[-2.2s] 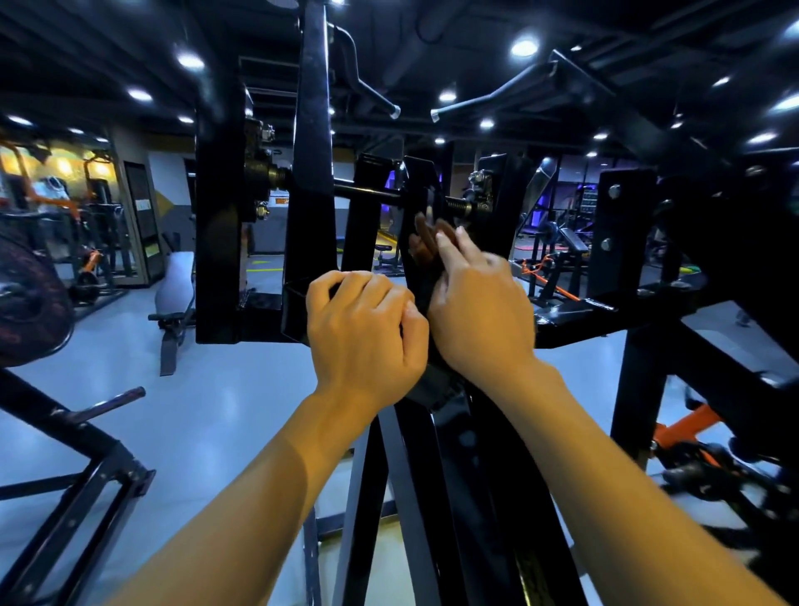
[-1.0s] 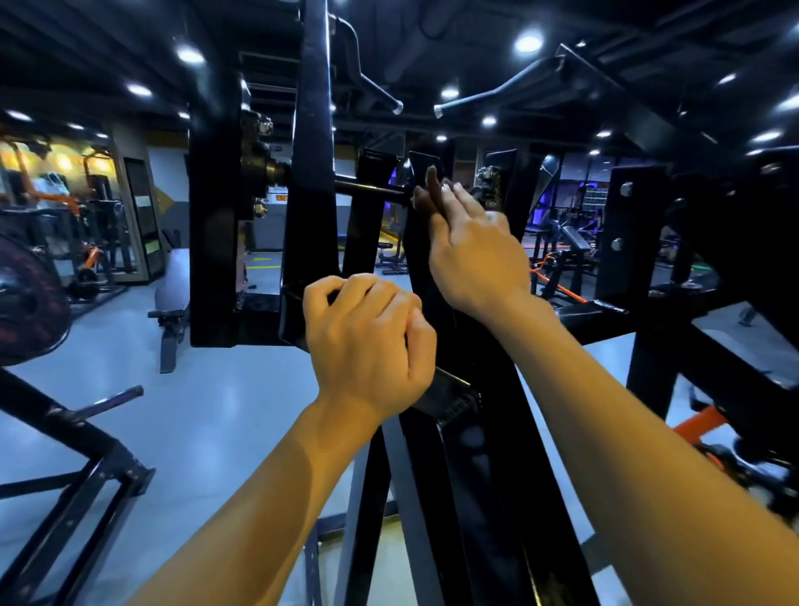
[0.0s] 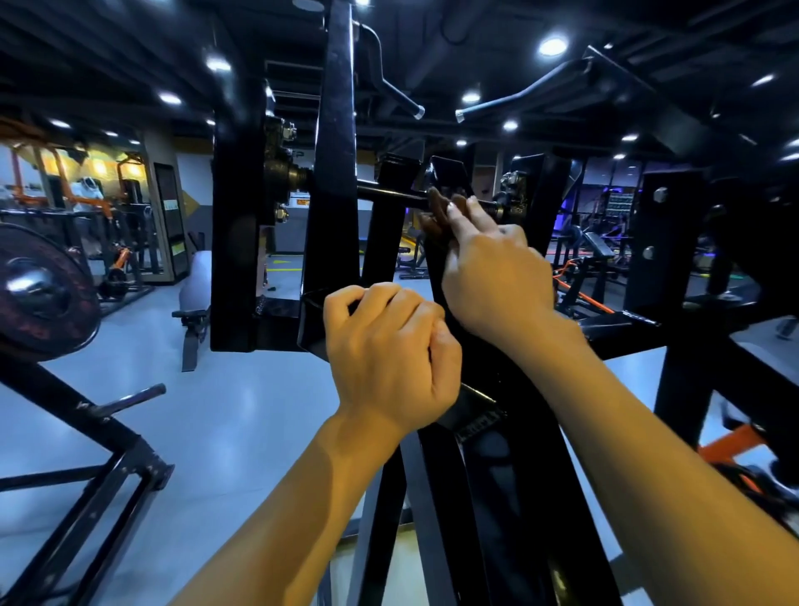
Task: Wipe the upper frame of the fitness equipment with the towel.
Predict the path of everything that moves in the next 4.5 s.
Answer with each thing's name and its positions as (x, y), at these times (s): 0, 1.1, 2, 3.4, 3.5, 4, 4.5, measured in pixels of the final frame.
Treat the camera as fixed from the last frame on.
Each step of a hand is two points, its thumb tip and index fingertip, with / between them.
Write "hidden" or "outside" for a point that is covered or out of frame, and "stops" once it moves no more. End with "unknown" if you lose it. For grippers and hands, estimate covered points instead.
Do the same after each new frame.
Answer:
brown towel: (441, 212) (435, 163) (432, 166) (432, 165) (437, 174) (441, 186) (460, 212)
right hand: (452, 242)/(456, 197) (448, 187)/(452, 152) (445, 191)/(448, 154) (445, 185)/(444, 150) (452, 204)/(450, 166) (457, 212)/(454, 172) (476, 234)/(473, 192)

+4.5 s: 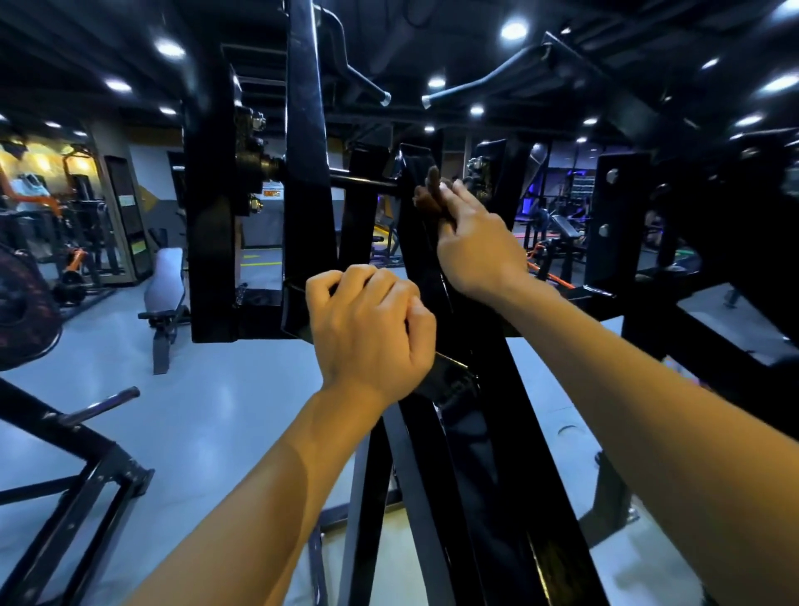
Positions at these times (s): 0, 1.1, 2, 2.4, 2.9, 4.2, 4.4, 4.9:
brown towel: (429, 196) (434, 216) (406, 143) (444, 262) (590, 402) (473, 342) (441, 259) (436, 223)
left hand: (404, 288)/(410, 305) (404, 289)/(410, 301) (403, 290)/(408, 301) (407, 291)/(405, 305) (412, 299)/(431, 294) (402, 280)/(385, 299) stops
right hand: (444, 216)/(440, 177) (450, 239)/(442, 197) (419, 170)/(413, 136) (459, 300)/(454, 243) (575, 348)/(542, 323) (476, 380)/(477, 310) (449, 275)/(450, 230) (450, 239)/(447, 205)

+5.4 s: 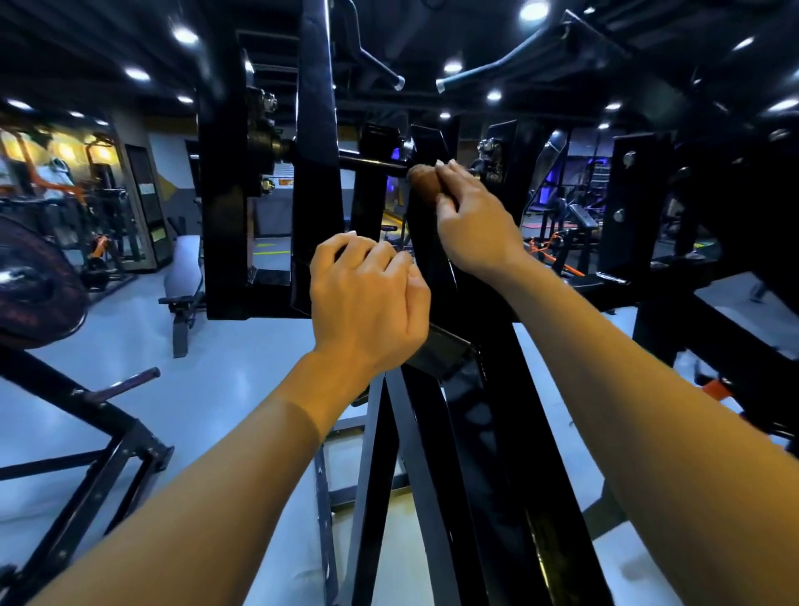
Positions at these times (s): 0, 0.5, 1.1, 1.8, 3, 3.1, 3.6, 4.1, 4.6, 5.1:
brown towel: (426, 181) (414, 144) (413, 124) (413, 154) (412, 123) (416, 136) (415, 128) (450, 257) (644, 483) (592, 451)
left hand: (408, 261)/(399, 278) (409, 266)/(402, 281) (406, 267)/(404, 280) (408, 267)/(406, 283) (406, 265)/(407, 282) (407, 263)/(408, 282) (408, 264)/(409, 280) (403, 262)/(401, 279) (438, 315)/(440, 303) (557, 401)/(564, 486)
right hand: (439, 193)/(437, 157) (426, 156)/(425, 126) (425, 140)/(428, 113) (431, 171)/(430, 133) (425, 140)/(426, 110) (429, 154)/(430, 122) (428, 146)/(428, 114) (467, 288)/(457, 234) (619, 394)/(572, 363) (624, 384)/(540, 395)

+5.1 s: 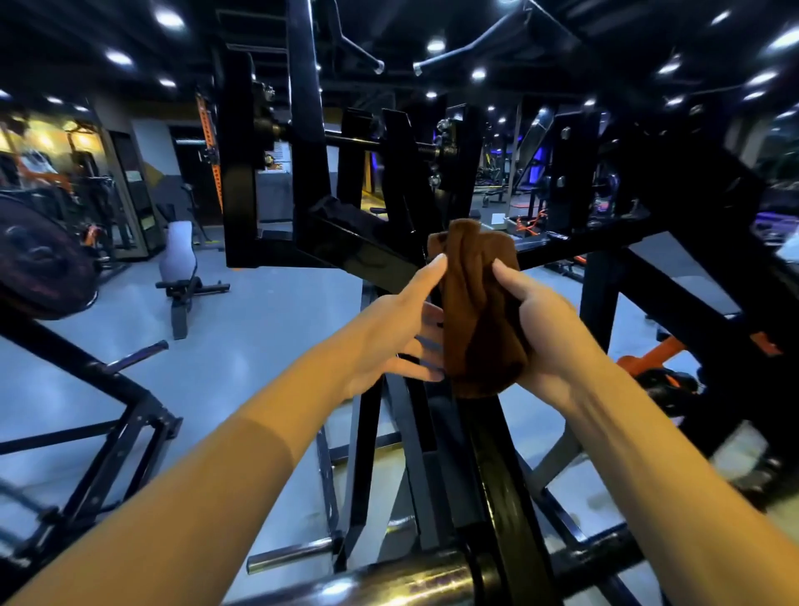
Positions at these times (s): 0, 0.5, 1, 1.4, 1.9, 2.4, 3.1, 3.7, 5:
brown towel: (479, 307) (412, 350) (418, 235) (392, 251) (317, 197) (326, 204) (419, 199) (403, 164) (398, 120)
left hand: (452, 272)/(466, 332) (432, 312)/(435, 319) (383, 240)/(393, 219) (361, 263)/(380, 226) (358, 252)/(290, 171) (356, 256)/(294, 177) (376, 192)/(371, 228) (378, 194)/(374, 225) (378, 205)/(377, 230)
right hand: (495, 265)/(451, 279) (445, 316)/(420, 261) (447, 245)/(450, 230) (402, 277)/(406, 216) (335, 229)/(326, 188) (350, 237)/(342, 197) (420, 225)/(429, 185) (406, 190)/(411, 157) (394, 147)/(406, 117)

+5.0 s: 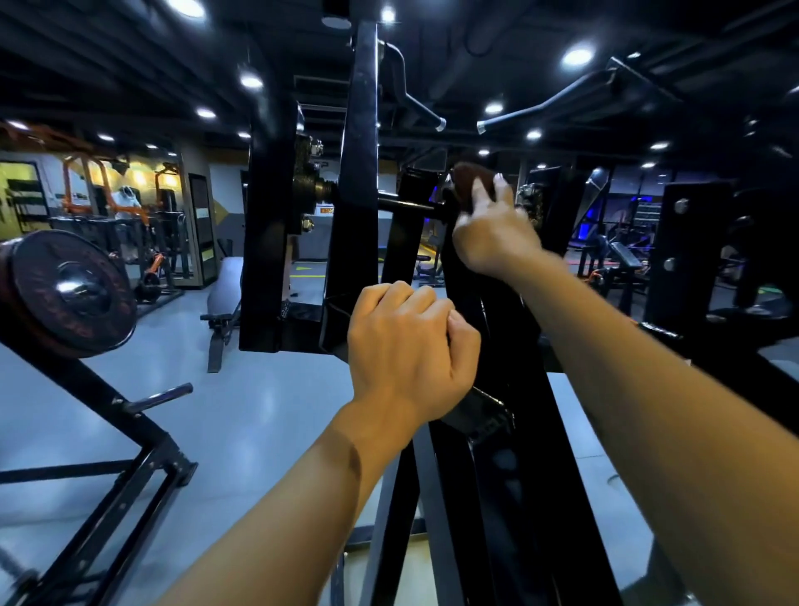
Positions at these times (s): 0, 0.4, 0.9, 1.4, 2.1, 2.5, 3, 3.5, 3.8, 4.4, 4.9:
brown towel: (473, 185) (458, 160) (486, 220) (463, 171) (496, 283) (513, 347) (580, 583) outside outside outside outside
left hand: (445, 307)/(438, 337) (446, 310)/(439, 338) (447, 301)/(438, 340) (443, 307)/(436, 337) (445, 298)/(438, 331) (449, 344)/(444, 322) outside outside outside outside outside
right hand: (465, 218)/(482, 181) (455, 187)/(467, 153) (473, 246)/(491, 207) (454, 201)/(469, 166) (492, 317)/(501, 267) (513, 388)/(522, 324) outside/(587, 547) outside outside outside outside

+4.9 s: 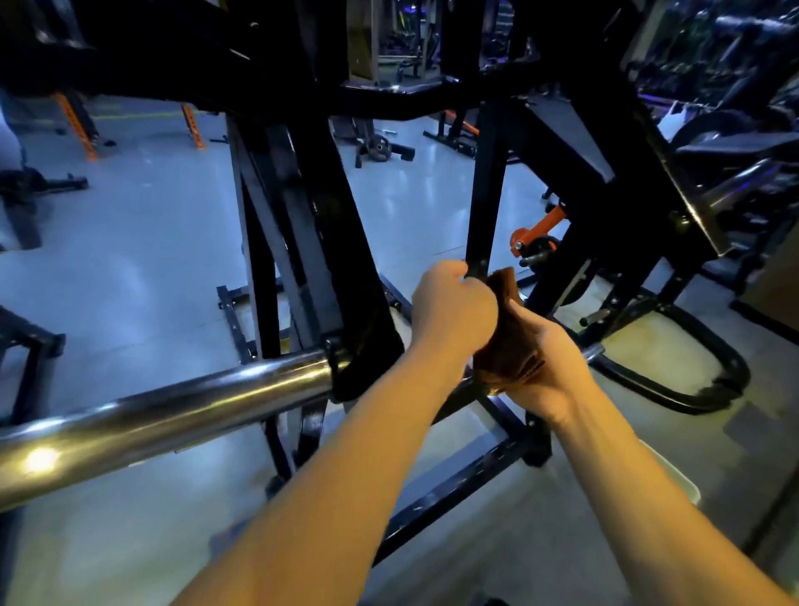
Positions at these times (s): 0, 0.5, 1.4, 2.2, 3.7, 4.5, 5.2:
brown towel: (508, 335) (548, 311) (488, 255) (471, 215) (432, 172) (429, 49) (410, 80)
left hand: (470, 290)/(489, 280) (539, 272)/(536, 289) (452, 256)/(468, 270) (455, 197)/(451, 211) (430, 143)/(429, 150) (371, 93)/(305, 37) (369, 97)/(299, 46)
right hand: (505, 304)/(479, 298) (554, 283)/(535, 271) (485, 236)/(474, 242) (467, 196)/(471, 205) (437, 145)/(417, 148) (437, 58)/(435, 26) (417, 80)/(416, 85)

